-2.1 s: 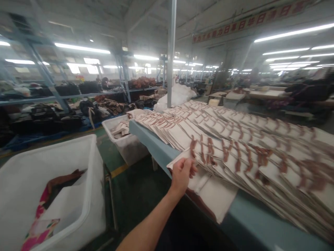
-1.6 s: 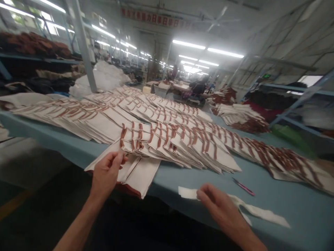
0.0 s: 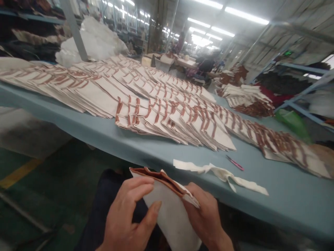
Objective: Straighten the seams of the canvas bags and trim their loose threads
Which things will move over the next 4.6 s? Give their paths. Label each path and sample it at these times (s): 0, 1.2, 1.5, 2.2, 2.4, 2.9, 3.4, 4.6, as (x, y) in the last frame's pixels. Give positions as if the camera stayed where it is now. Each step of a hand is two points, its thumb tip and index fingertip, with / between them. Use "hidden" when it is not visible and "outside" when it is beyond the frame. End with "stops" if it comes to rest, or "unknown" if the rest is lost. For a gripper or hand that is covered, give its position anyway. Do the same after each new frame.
cream canvas bag with brown trim: (168, 208) (168, 233) (168, 234) (165, 226) (164, 227) (167, 226) (165, 225) (162, 229)
left hand: (154, 198)/(155, 191) (164, 209)/(163, 220) (162, 207)/(160, 216) (161, 208)/(161, 211) (159, 205)/(159, 208) (166, 204)/(162, 208) (164, 201)/(161, 206) (161, 197)/(157, 210)
right hand: (182, 191)/(179, 199) (169, 210)/(170, 213) (164, 205)/(168, 213) (169, 205)/(166, 215) (168, 204)/(165, 212) (169, 200)/(169, 205) (170, 196)/(170, 204) (166, 202)/(165, 207)

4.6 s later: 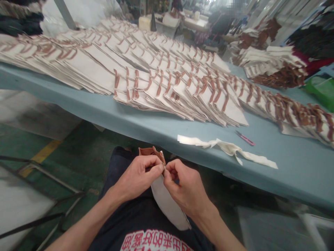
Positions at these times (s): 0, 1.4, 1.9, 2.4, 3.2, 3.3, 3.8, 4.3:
cream canvas bag with brown trim: (164, 193) (155, 191) (153, 191) (151, 195) (147, 201) (146, 201) (147, 195) (149, 200)
left hand: (162, 167)/(158, 178) (157, 164)/(152, 182) (157, 175)/(152, 187) (156, 173)/(147, 183) (149, 184)/(144, 197) (147, 185)/(143, 197) (147, 182)/(140, 195) (154, 183)/(139, 191)
right hand: (167, 171)/(165, 176) (157, 177)/(160, 179) (156, 180)/(159, 186) (147, 187)/(150, 197) (148, 186)/(145, 182) (145, 186)/(142, 180) (150, 179)/(151, 188) (153, 175)/(158, 182)

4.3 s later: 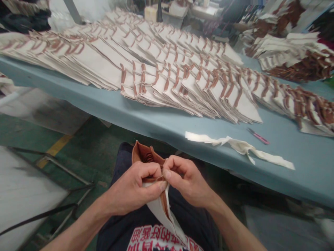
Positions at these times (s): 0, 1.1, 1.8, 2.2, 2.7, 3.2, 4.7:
cream canvas bag with brown trim: (159, 197) (172, 183) (174, 171) (179, 171) (185, 170) (196, 168) hidden
stack of white fabric strips: (240, 146) (240, 146) (230, 140) (229, 136) (241, 140) (235, 141) (235, 139)
left hand: (164, 179)/(149, 187) (172, 170)/(163, 182) (181, 163)/(173, 174) unknown
right hand: (163, 171)/(168, 179) (174, 164)/(177, 172) (235, 142)/(230, 130) (226, 133)/(221, 131) (205, 148)/(209, 136) (253, 150)/(254, 141) (262, 148)/(256, 141)

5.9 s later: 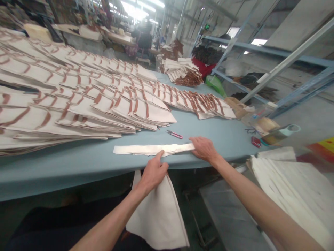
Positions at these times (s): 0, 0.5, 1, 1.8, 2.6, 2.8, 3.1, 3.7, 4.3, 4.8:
cream canvas bag with brown trim: (157, 213) (158, 210) (142, 222) (115, 218) (110, 222) (109, 223) (114, 221) (118, 220) (128, 215) (129, 214)
single white fabric strip: hidden hidden hidden hidden (158, 153) (157, 153) (157, 152) (151, 145) (158, 147) (168, 146)
left hand: (163, 164)/(162, 151) (163, 165)/(163, 150) (140, 188)/(148, 190) (104, 183)/(112, 182) (100, 189)/(111, 187) (100, 188)/(110, 185) (108, 180)/(118, 170) (121, 175)/(124, 157) (140, 171)/(145, 154) (141, 172)/(144, 154)
right hand: (189, 147)/(190, 141) (193, 149)/(193, 139) (137, 159)/(141, 140) (114, 164)/(121, 162) (120, 156)/(121, 160) (122, 155)/(123, 160) (123, 155)/(124, 161) (153, 135)/(147, 143) (160, 135)/(161, 144) (175, 128)/(178, 136)

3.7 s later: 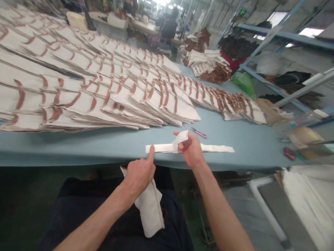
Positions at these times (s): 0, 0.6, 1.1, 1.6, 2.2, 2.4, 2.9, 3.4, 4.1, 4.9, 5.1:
cream canvas bag with brown trim: (148, 202) (155, 200) (156, 199) (156, 196) (155, 196) (156, 195) (143, 240) outside (100, 246) (92, 247) outside
single white fabric strip: (183, 139) (189, 142) (197, 143) (205, 142) (265, 126) (229, 137) (123, 199) (107, 202) (108, 215) (97, 216) (99, 210)
left hand: (150, 163)/(151, 147) (166, 162)/(170, 147) (167, 163)/(170, 147) (167, 163)/(170, 147) (167, 162)/(170, 145) (167, 162)/(170, 152) (166, 216)/(172, 187) (94, 194)/(116, 189) (123, 221)/(137, 218) (114, 232)/outside (98, 236)/(106, 239)
right hand: (186, 130)/(177, 137) (193, 131)/(192, 140) (207, 126)/(208, 134) (226, 125)/(224, 125) (281, 105)/(269, 121) (252, 114)/(229, 127) (150, 190)/(155, 195) (143, 180)/(129, 203) (124, 205)/(123, 204) (77, 217)/(84, 236) (94, 202)/(95, 221)

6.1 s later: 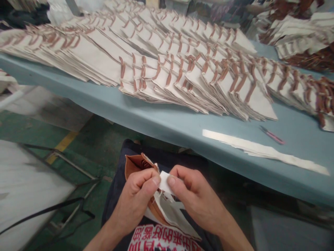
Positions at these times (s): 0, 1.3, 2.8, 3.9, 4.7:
cream canvas bag with brown trim: (159, 195) (143, 189) (156, 178) (158, 177) (166, 193)
single white fabric strip: (168, 185) (159, 184) (175, 177) (175, 180) (175, 200)
left hand: (161, 175)/(150, 197) (136, 176)/(137, 199) (163, 178)/(167, 177) (160, 168)/(162, 181) (162, 184)/(160, 201)
right hand: (165, 177)/(173, 196) (159, 180)/(160, 190) (171, 173)/(172, 185) (171, 176)/(174, 184) (161, 184)/(168, 181)

